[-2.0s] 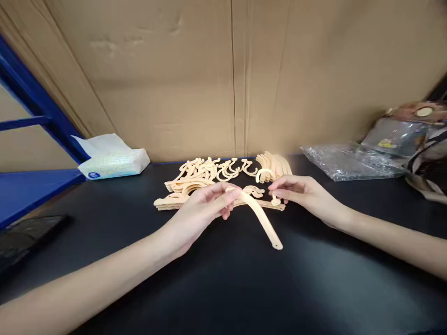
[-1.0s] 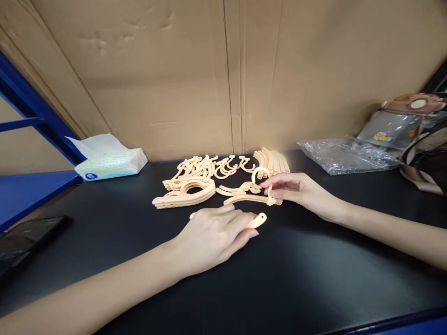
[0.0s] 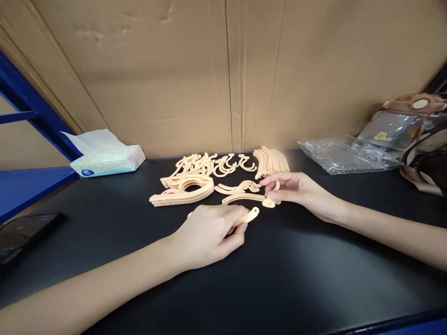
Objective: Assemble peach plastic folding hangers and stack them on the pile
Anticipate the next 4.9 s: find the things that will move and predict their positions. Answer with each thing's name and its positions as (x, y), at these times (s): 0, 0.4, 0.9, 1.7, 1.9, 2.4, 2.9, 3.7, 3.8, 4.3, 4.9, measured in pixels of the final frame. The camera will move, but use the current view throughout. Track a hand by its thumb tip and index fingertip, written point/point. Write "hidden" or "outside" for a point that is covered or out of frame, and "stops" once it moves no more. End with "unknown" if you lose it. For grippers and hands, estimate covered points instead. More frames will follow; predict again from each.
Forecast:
peach plastic hanger hook: (275, 186) (271, 187) (267, 192) (266, 195) (266, 195) (266, 192) (266, 186) (266, 185) (266, 185) (267, 181) (240, 165)
left hand: (239, 226)/(233, 233) (239, 226)/(235, 234) (242, 215)/(236, 225) (244, 214)/(240, 223) (244, 216)/(244, 221) (246, 217)/(251, 213) (245, 214)/(243, 217) (247, 217)/(253, 208) (247, 217)/(253, 208) (246, 215)/(253, 209) (231, 215)/(242, 197)
right hand: (267, 195)/(259, 187) (269, 187)/(262, 189) (267, 195)/(263, 194) (267, 196)/(260, 194) (266, 195)/(261, 194) (264, 198)/(260, 200) (263, 194)/(260, 201) (262, 196)/(262, 203) (262, 195)/(262, 203) (261, 196)/(261, 203) (264, 201)/(262, 195)

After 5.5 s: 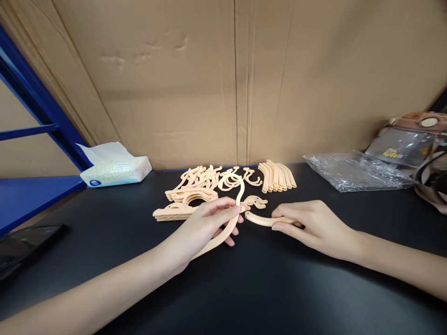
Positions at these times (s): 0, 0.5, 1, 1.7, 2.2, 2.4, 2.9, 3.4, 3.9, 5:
peach curved hanger arm: (216, 241) (219, 246) (219, 250) (220, 251) (224, 246) (224, 248) (214, 234) (212, 236) (224, 242) (291, 227)
peach plastic hanger hook: (240, 182) (248, 194) (248, 196) (247, 195) (253, 194) (256, 196) (265, 202) (260, 201) (268, 206) (282, 209)
peach curved hanger arm: (274, 221) (276, 220) (275, 224) (277, 228) (281, 230) (281, 230) (281, 230) (281, 216) (276, 208) (279, 200)
small peach hanger extension: (237, 206) (237, 206) (237, 206) (237, 206) (237, 206) (237, 206) (237, 206) (237, 206) (237, 206) (249, 213)
left hand: (246, 206)/(246, 217) (250, 211)/(255, 222) (256, 222)/(259, 222) (254, 224)/(259, 220) (258, 220)/(260, 233) (257, 223)/(262, 232) (252, 235)/(239, 247) (253, 232)/(243, 245) (263, 253)/(258, 246) (250, 237)/(255, 215)
right hand: (274, 224)/(279, 227) (272, 224)/(266, 225) (272, 226)/(270, 227) (274, 230)/(267, 228) (273, 234)/(280, 234) (273, 234)/(283, 235) (272, 238)/(288, 237) (281, 228)/(273, 216) (277, 233)/(273, 225) (304, 205)/(297, 209)

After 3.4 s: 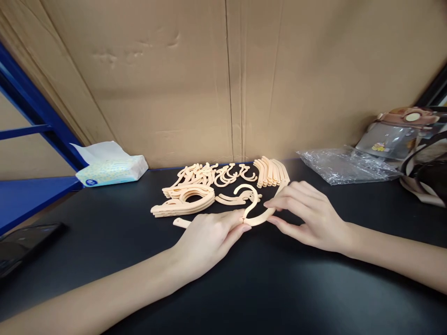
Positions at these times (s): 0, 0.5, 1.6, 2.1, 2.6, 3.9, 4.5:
peach curved hanger arm: (208, 228) (219, 233) (283, 219) (308, 226) (303, 226) (283, 227) (284, 230)
peach plastic hanger hook: (253, 195) (261, 198) (275, 202) (289, 205) hidden (276, 197) (277, 200)
peach curved hanger arm: (272, 207) (268, 200) (272, 194) (293, 196) (291, 198) (282, 185) (282, 185)
small peach hanger extension: (231, 201) (231, 201) (244, 206) (245, 223) (248, 226) (245, 227) (247, 235)
small peach hanger extension: (244, 195) (244, 195) (244, 195) (248, 199) (247, 212) (247, 217) (247, 217)
left hand: (247, 223)/(237, 235) (256, 241)/(251, 236) (244, 228)/(249, 208) (248, 234)/(248, 225) (239, 230)/(249, 226) (246, 228)/(238, 240) (256, 241)/(244, 239)
right hand: (272, 218)/(265, 207) (268, 222)/(265, 216) (295, 198)/(289, 201) (314, 201)/(302, 203) (281, 226)/(292, 228) (268, 234)/(256, 220) (271, 236)/(262, 224)

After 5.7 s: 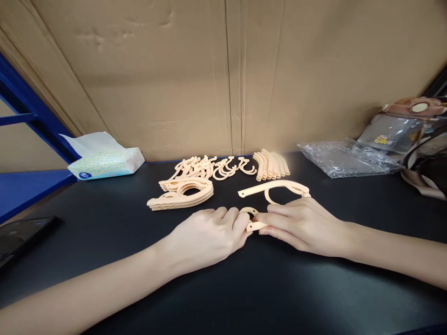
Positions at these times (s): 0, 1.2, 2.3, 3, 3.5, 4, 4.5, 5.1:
peach curved hanger arm: (280, 222) (280, 224) (275, 218) (280, 219) (274, 228) (267, 228) (260, 231) (257, 226)
peach plastic hanger hook: (268, 196) (269, 197) (261, 177) (266, 173) (261, 178) (255, 186) (254, 186) (257, 177)
peach curved hanger arm: (276, 184) (277, 184) (265, 169) (270, 168) (268, 173) (261, 178) (260, 179) (264, 173)
small peach hanger extension: (242, 227) (241, 229) (238, 230) (238, 201) (235, 204) (236, 193) (241, 195) (247, 206)
left hand: (246, 227)/(236, 227) (245, 229)/(233, 235) (239, 231)/(232, 233) (240, 234)/(256, 233) (255, 255)/(255, 237) (236, 237)/(257, 233) (243, 239)/(260, 226) (238, 241)/(268, 233)
right hand: (265, 230)/(262, 224) (263, 231)/(260, 224) (276, 187)/(268, 188) (283, 184)/(275, 186) (280, 190)/(274, 193) (273, 199)/(270, 200) (268, 201)/(269, 204) (267, 198)/(265, 200)

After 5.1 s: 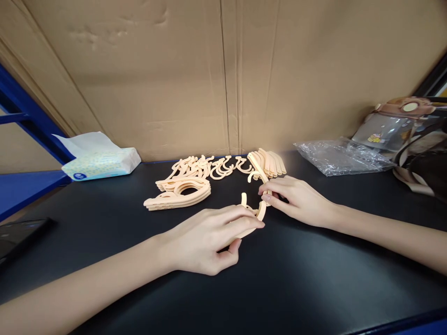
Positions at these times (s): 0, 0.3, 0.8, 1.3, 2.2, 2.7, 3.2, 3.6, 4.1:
peach curved hanger arm: (254, 224) (257, 220) (253, 224) (252, 217) (247, 237) (233, 248) (222, 240) (221, 224) (214, 222)
peach plastic hanger hook: (254, 176) (252, 177) (250, 183) (249, 190) (249, 210) (249, 222) (250, 232) (247, 226) (239, 235)
peach curved hanger arm: (261, 172) (259, 173) (256, 178) (256, 184) (263, 211) (263, 235) (255, 256) (244, 246) (246, 270)
small peach hanger extension: (244, 205) (247, 209) (236, 218) (232, 203) (238, 208) (239, 214) (240, 214) (242, 206) (232, 203)
small peach hanger extension: (247, 210) (247, 210) (245, 210) (242, 203) (241, 203) (241, 203) (241, 203) (251, 200) (249, 201)
left hand: (235, 239)/(264, 231) (234, 244)/(267, 242) (231, 231)/(259, 209) (225, 212)/(240, 194) (230, 205)/(230, 202) (239, 222)/(230, 215) (236, 228)/(237, 215) (239, 217)/(243, 213) (222, 220)/(234, 216)
right hand: (264, 196)/(262, 199) (264, 198)/(261, 201) (267, 197)/(263, 202) (271, 200)/(267, 205) (275, 225)/(263, 231) (270, 242)/(258, 243) (264, 258)/(271, 240) (265, 232)/(269, 229) (265, 210)/(262, 212)

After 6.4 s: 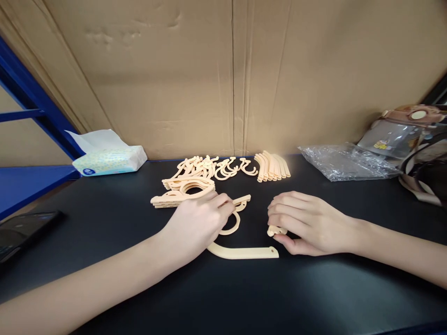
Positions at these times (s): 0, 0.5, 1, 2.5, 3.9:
peach curved hanger arm: (218, 214) (223, 210) (225, 204) (228, 205) (221, 200)
peach curved hanger arm: (242, 253) (240, 245) (243, 225) (243, 228) (253, 259)
small peach hanger extension: (277, 230) (278, 215) (277, 210) (279, 218) (259, 236)
left hand: (229, 209)/(232, 211) (258, 256)/(246, 242) (255, 229)/(240, 236) (253, 231)/(247, 238) (240, 210)/(245, 209)
right hand: (277, 230)/(275, 232) (272, 215)/(274, 215) (272, 212)/(280, 220) (271, 221)/(281, 223) (283, 253)/(277, 259)

